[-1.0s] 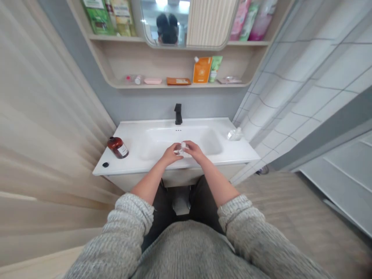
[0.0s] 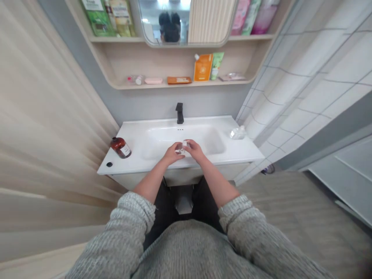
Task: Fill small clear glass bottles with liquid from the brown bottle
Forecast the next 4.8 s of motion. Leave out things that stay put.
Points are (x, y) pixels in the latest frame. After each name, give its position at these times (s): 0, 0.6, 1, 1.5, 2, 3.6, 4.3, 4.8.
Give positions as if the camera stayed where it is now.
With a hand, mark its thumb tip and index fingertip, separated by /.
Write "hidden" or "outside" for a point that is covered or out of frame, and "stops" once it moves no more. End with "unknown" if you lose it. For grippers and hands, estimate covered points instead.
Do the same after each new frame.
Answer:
white pump top with tube: (185, 143) (185, 144) (184, 142) (185, 143) (184, 143) hidden (247, 148) (245, 147)

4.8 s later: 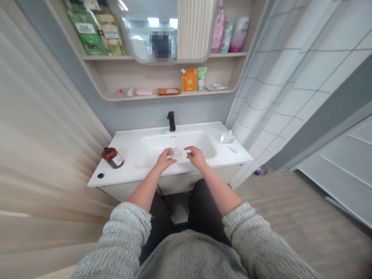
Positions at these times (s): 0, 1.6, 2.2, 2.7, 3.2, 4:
brown bottle with white label: (113, 158) (113, 156) (147, 149) (161, 151) (160, 152) (158, 152)
left hand: (176, 160)/(173, 149) (123, 156)/(107, 152) (153, 151)/(145, 145) (164, 157)/(159, 146) (162, 158)/(161, 147) (160, 157)/(164, 146)
right hand: (189, 154)/(185, 150) (176, 158)/(180, 150) (174, 159)/(177, 152) (174, 160)/(176, 152) stops

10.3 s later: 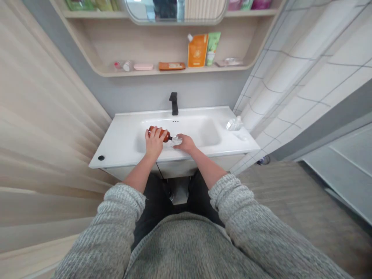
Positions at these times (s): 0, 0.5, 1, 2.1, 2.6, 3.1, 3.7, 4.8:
brown bottle with white label: (159, 134) (160, 133) (161, 130) (164, 125) (166, 122) (169, 121) (169, 121) (115, 135)
left hand: (161, 139)/(167, 132) (161, 138)/(168, 132) (163, 134)/(168, 129) (167, 131)/(173, 128) (169, 128)/(175, 127) (172, 128)/(178, 127) (172, 128)/(179, 128) (124, 136)/(111, 134)

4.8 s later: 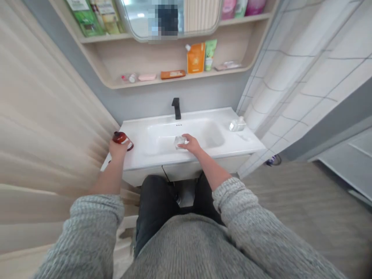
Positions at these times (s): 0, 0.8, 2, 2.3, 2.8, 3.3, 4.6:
white pump top with tube: (245, 139) (245, 139) (251, 139) (249, 139) (194, 131) (185, 134) (180, 138)
left hand: (131, 142)/(120, 140) (176, 151)/(173, 137) (181, 151)/(177, 141) stops
right hand: (177, 145)/(181, 138) (179, 145)/(182, 137) (249, 141)/(255, 135) (246, 140)/(248, 137) (190, 133)/(190, 130) (184, 136)/(184, 134) (175, 141)/(179, 138)

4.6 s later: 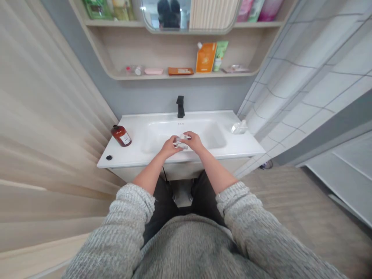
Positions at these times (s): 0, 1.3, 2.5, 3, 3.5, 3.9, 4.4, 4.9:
small clear glass bottle: (181, 143) (180, 143) (181, 142) (183, 144) (183, 145) (182, 142) (241, 136) (249, 137)
white pump top with tube: (184, 137) (182, 137) (184, 138) (184, 139) (184, 140) (183, 138) (245, 130) (252, 132)
right hand: (179, 140)/(182, 137) (178, 140)/(183, 137) (179, 144)/(182, 138) (182, 141)/(181, 138) (179, 142)/(180, 140) (177, 148)/(180, 137) (235, 137)/(246, 134) (241, 135)/(254, 130)

